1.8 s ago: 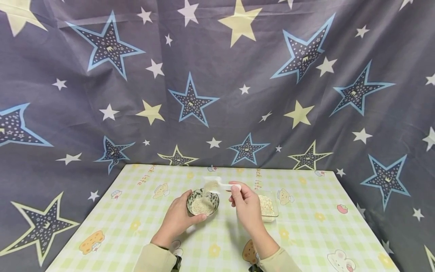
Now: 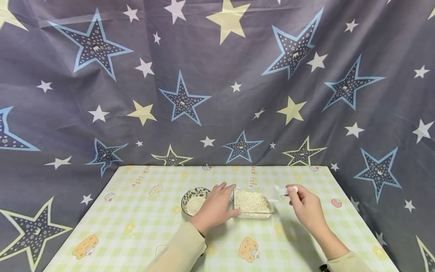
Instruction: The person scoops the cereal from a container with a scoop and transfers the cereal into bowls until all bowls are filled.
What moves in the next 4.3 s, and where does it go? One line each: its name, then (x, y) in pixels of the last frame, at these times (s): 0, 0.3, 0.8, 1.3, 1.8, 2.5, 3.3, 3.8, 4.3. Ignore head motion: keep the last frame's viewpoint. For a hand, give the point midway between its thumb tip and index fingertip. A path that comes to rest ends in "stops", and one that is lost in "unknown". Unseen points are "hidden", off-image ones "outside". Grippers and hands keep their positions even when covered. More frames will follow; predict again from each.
white plastic scoop: (279, 192) (271, 194) (266, 199) (264, 200) (260, 200) (267, 190) (259, 185) (241, 182) (229, 185)
left hand: (232, 197) (233, 197) (233, 198) (232, 197) (232, 197) (233, 198) (205, 191) (189, 198) (189, 200)
right hand: (281, 187) (272, 189) (270, 192) (272, 196) (268, 196) (276, 194) (268, 187) (250, 183) (241, 183)

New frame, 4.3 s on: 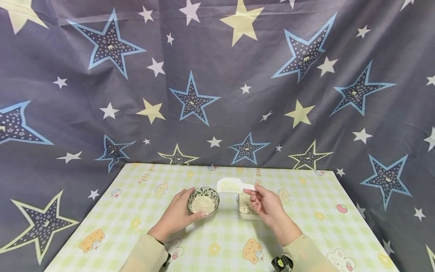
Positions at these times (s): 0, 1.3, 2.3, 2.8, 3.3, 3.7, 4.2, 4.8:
white plastic scoop: (235, 186) (224, 189) (214, 196) (223, 189) (281, 189) (280, 192) (266, 189) (260, 196)
left hand: (195, 199) (194, 200) (194, 200) (195, 200) (223, 195) (237, 197) stops
right hand: (248, 184) (232, 184) (212, 199) (229, 190) (285, 183) (285, 186) (270, 184) (263, 193)

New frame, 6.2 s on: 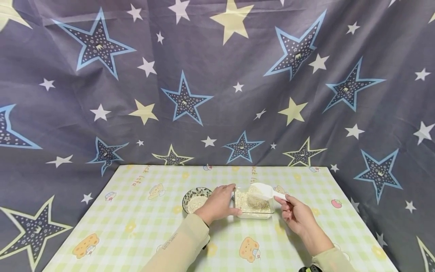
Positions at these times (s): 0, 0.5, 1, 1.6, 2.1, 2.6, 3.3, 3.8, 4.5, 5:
white plastic scoop: (266, 193) (261, 188) (262, 185) (242, 186) (229, 189) (225, 191) (218, 194) (218, 192) (217, 185) (217, 184)
right hand: (278, 193) (274, 191) (274, 190) (256, 189) (243, 189) (239, 189) (228, 191) (226, 187) (225, 181) (223, 180)

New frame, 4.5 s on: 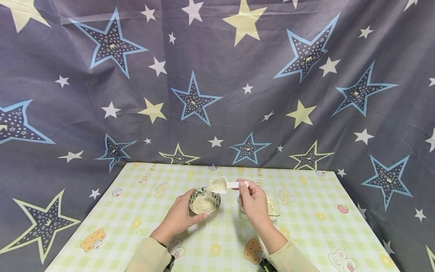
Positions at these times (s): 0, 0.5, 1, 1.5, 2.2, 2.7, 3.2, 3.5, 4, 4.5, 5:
white plastic scoop: (224, 185) (224, 184) (221, 183) (217, 184) (212, 187) (221, 181) (258, 182) (284, 184) (288, 192) (282, 195) (275, 201)
left hand: (196, 200) (196, 200) (196, 200) (196, 200) (196, 200) (196, 200) (197, 198) (203, 196) (222, 196) (240, 198) (241, 197)
right hand: (232, 181) (230, 181) (227, 184) (221, 188) (217, 195) (228, 184) (270, 179) (295, 181) (297, 187) (286, 188) (277, 190)

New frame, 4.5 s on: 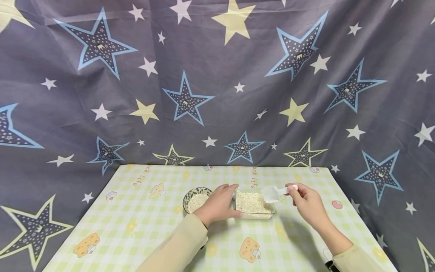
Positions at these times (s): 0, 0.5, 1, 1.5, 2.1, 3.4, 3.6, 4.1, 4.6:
white plastic scoop: (276, 193) (269, 199) (265, 202) (262, 203) (259, 203) (265, 196) (265, 193) (267, 188) (260, 189)
left hand: (234, 197) (235, 197) (234, 197) (235, 197) (234, 197) (230, 190) (217, 187) (192, 197) (189, 202)
right hand: (280, 186) (270, 189) (273, 192) (271, 198) (268, 198) (277, 197) (278, 196) (278, 190) (273, 191)

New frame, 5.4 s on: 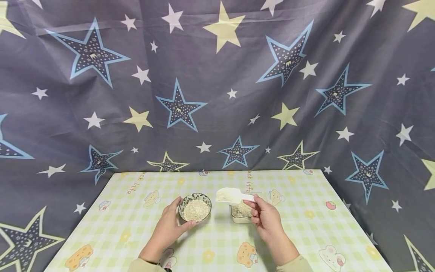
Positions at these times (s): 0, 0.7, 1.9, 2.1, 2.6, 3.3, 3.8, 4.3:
white plastic scoop: (234, 196) (224, 201) (210, 204) (211, 204) (212, 204) (210, 203) (208, 202) (205, 202)
right hand: (247, 195) (233, 200) (220, 196) (219, 196) (218, 197) (215, 198) (213, 200) (209, 202)

